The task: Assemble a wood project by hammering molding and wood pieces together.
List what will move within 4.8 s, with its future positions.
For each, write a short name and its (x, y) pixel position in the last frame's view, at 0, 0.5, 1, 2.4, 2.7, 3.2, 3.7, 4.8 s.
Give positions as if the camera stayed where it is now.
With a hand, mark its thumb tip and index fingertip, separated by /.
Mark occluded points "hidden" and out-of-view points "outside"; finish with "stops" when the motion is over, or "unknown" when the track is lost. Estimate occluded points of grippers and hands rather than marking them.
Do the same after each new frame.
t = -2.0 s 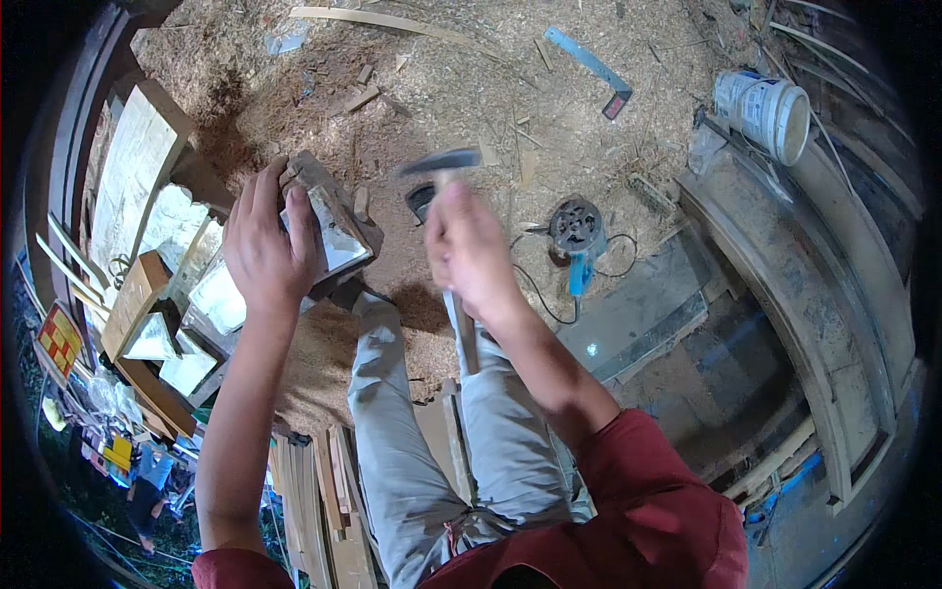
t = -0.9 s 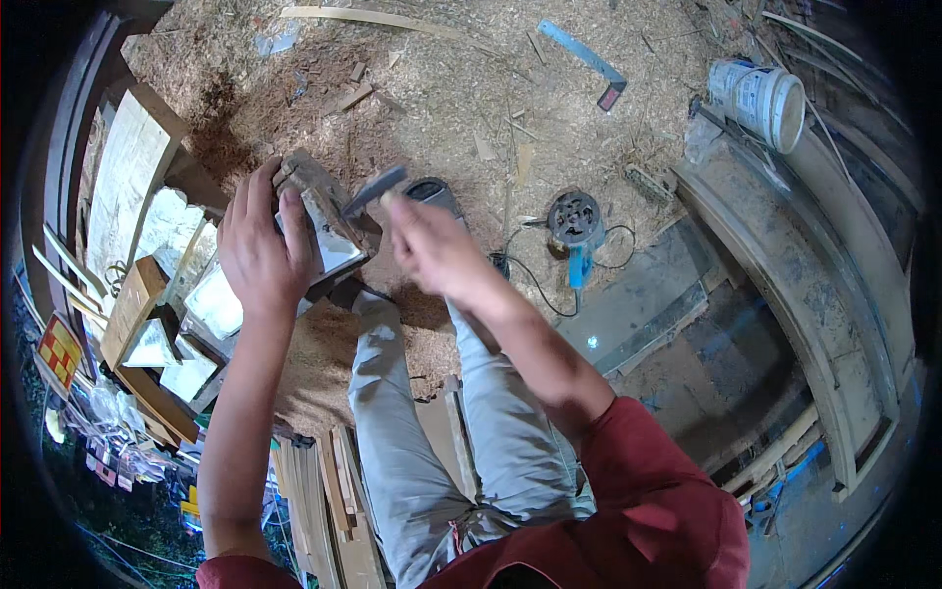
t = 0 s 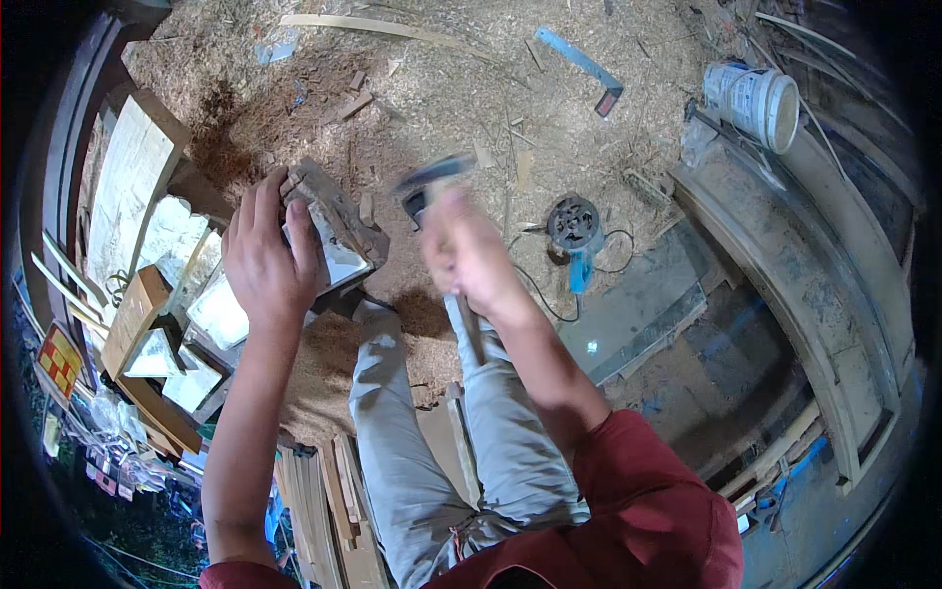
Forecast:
wooden-handled hammer: (450, 236) (425, 268) (407, 315) (395, 231) (384, 219) (446, 223) (386, 217) (385, 222)
left hand: (287, 200)/(282, 171) (292, 197)/(284, 173) (275, 193)/(264, 169) (260, 192)/(258, 192) stops
right hand: (435, 199)/(423, 250) (421, 258)/(408, 254) (416, 291)/(388, 268) (418, 241)/(412, 220) (396, 227)/(408, 213) (406, 242)/(407, 217) (391, 223)/(404, 203) (388, 236)/(404, 205)

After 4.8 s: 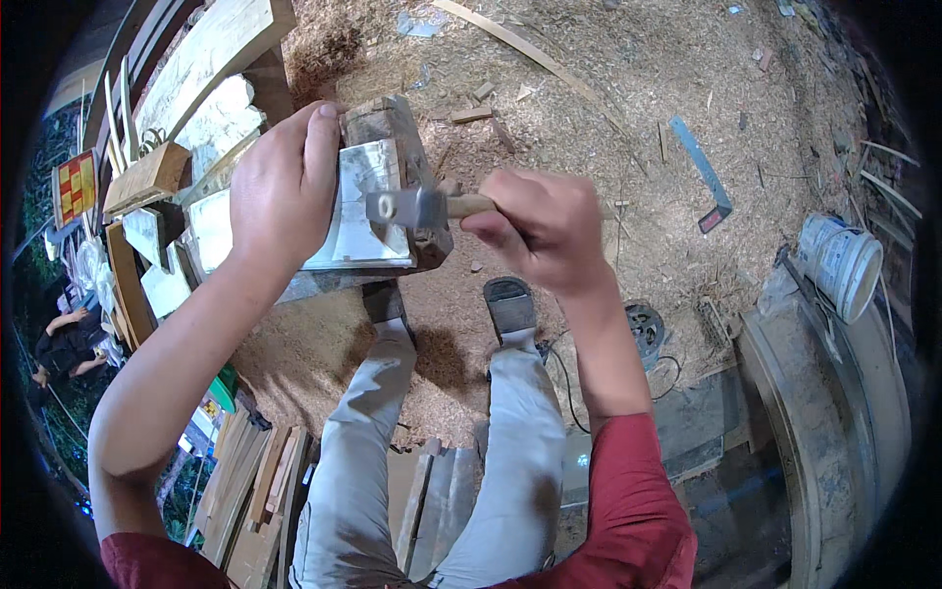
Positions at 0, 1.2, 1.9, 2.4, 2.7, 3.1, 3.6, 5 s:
wooden-handled hammer: (468, 208) (509, 321) (498, 382) (527, 427) (242, 277) (121, 315) stops
white painted wooden panel: (299, 212) (302, 215) (303, 211) (288, 291) (137, 375) (169, 336) (208, 254) (164, 224)
short slotted brown wood rail: (147, 178) (147, 178) (147, 178) (147, 178) (147, 178) (147, 178) (147, 184) (150, 284)
left hand: (330, 109)/(336, 119) (350, 116)/(346, 127) (356, 108)/(353, 106) (322, 328)/(296, 257) (130, 420)/(124, 315) (137, 351)/(173, 285) (153, 189)/(130, 149) (156, 291)/(128, 269)
right hand: (460, 234)/(494, 213) (515, 271)/(485, 297) (528, 314)/(500, 331) (550, 369)/(533, 367) (308, 266)/(303, 224) (199, 347)/(177, 279) (189, 324)/(210, 245) (155, 231)/(162, 216)

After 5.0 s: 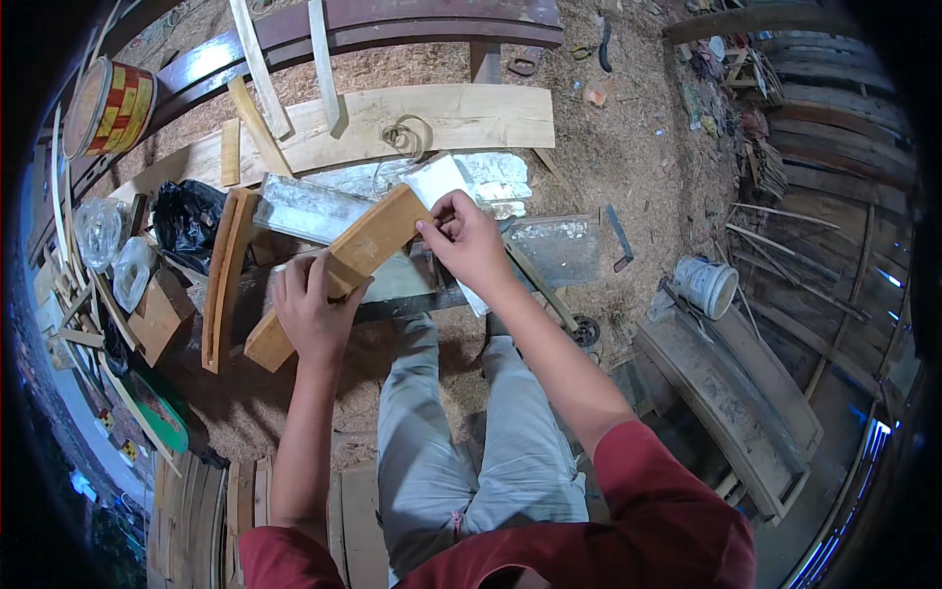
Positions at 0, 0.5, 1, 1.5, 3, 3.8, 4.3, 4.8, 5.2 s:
white painted wooden panel: (459, 228) (458, 232) (465, 234) (505, 283) (605, 309) (591, 319) (595, 316) (603, 308) (605, 306)
short slotted brown wood rail: (339, 274) (327, 273) (337, 269) (354, 301) (499, 295) (483, 291) stops
left hand: (360, 281)/(327, 251) (347, 280)/(301, 257) (323, 299)/(299, 274) (370, 326)/(337, 318) (489, 329)/(491, 283) (472, 325)/(478, 276) (474, 323)/(482, 274) (526, 286)/(534, 268) (522, 287)/(528, 265)
right hand: (418, 227)/(436, 218) (428, 196)/(442, 179) (455, 232)/(477, 212) (508, 289)/(523, 275) (604, 289)/(603, 259) (580, 287)/(572, 258) (575, 282)/(569, 258) (580, 275)/(567, 258) (590, 278)/(568, 261)

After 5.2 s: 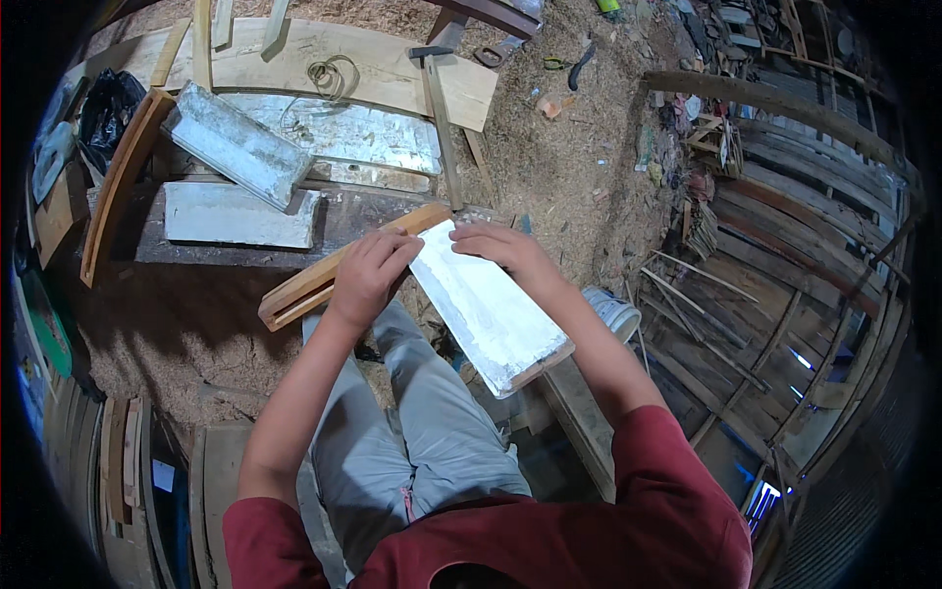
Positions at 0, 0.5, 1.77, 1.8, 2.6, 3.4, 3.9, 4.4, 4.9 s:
white painted wooden panel: (486, 306) (485, 230) (461, 182) (453, 181) (491, 196) (418, 178) (435, 187) (379, 182) (324, 216)
left hand: (400, 265)/(412, 242) (333, 291)/(327, 259) (336, 283)/(324, 241) (342, 286)/(323, 238) (439, 265)/(429, 223) (397, 232)/(396, 212) (395, 233)/(394, 214) (392, 232)/(385, 220) (372, 233)/(369, 224)
right hand: (476, 272)/(455, 248) (467, 241)/(449, 223) (489, 236)/(484, 214) (500, 243)/(495, 220) (479, 264)/(490, 212) (439, 219)/(431, 193) (445, 221)/(438, 204) (449, 213)/(446, 193) (447, 228)/(446, 204)

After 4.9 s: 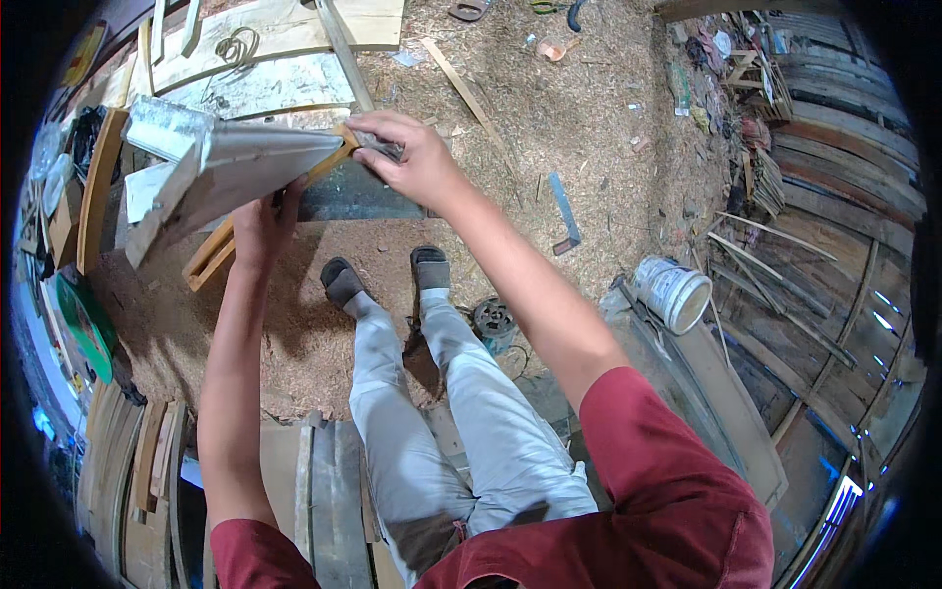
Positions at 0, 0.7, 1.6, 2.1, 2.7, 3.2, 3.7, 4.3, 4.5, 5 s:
wooden-handled hammer: (343, 52) (360, 36) (407, 171) (402, 169) (408, 167) (436, 107) (311, 168) (346, 185) (370, 185) (347, 179)
white painted wooden panel: (235, 169) (263, 193) (230, 182) (231, 184) (254, 191) (282, 177) (312, 157) (309, 151) (311, 151) (304, 147)
left hand: (294, 181)/(290, 172) (308, 180)/(302, 155) (292, 184)/(286, 169) (292, 187)/(283, 170) (296, 190)/(291, 172) (308, 185)/(293, 159) (312, 180)/(304, 159) stops
right hand: (361, 151)/(351, 122) (369, 78)/(383, 68) (437, 225)/(441, 204) (435, 221)/(440, 202) (441, 227)/(449, 207) (488, 226)/(490, 184) (536, 307)/(496, 212) (532, 296)/(523, 213) (531, 290)/(519, 209) (545, 296)/(532, 197)

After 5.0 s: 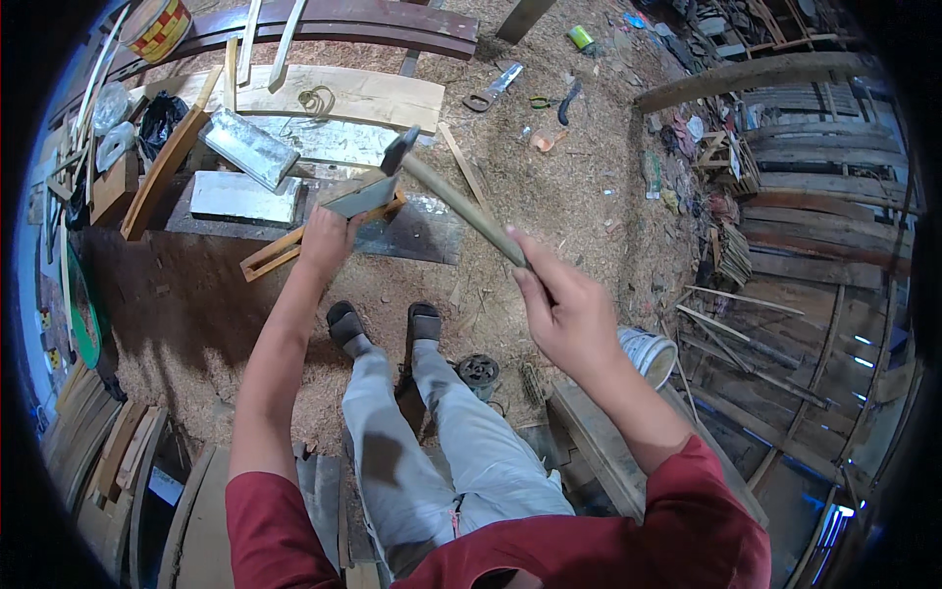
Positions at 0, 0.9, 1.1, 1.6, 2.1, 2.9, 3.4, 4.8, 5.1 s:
wooden-handled hammer: (459, 203) (481, 190) (466, 207) (465, 209) (443, 236) (482, 184) (479, 211) (450, 197) (455, 208)
white painted wooden panel: (358, 196) (368, 189) (373, 190) (374, 245) (368, 300) (296, 329) (340, 379) (382, 368) (400, 351)
short slotted brown wood rail: (324, 234) (324, 233) (327, 232) (324, 240) (343, 238) (418, 288) (374, 279) (383, 249) (366, 250)
left hand: (360, 217)/(355, 200) (362, 215)/(358, 197) (366, 216)/(359, 202) (361, 229)/(361, 203) (355, 234)/(365, 213) (407, 318)/(398, 270) (382, 289)/(386, 263) (370, 281)/(359, 263) (371, 267)/(374, 252)
right hand: (527, 279)/(523, 226) (519, 285)/(518, 234) (515, 289)/(512, 242) (475, 257)/(469, 257) (438, 270)/(440, 268) (450, 307)/(460, 231) (447, 282)/(464, 251) (420, 275)/(439, 236) (437, 271)/(448, 248)

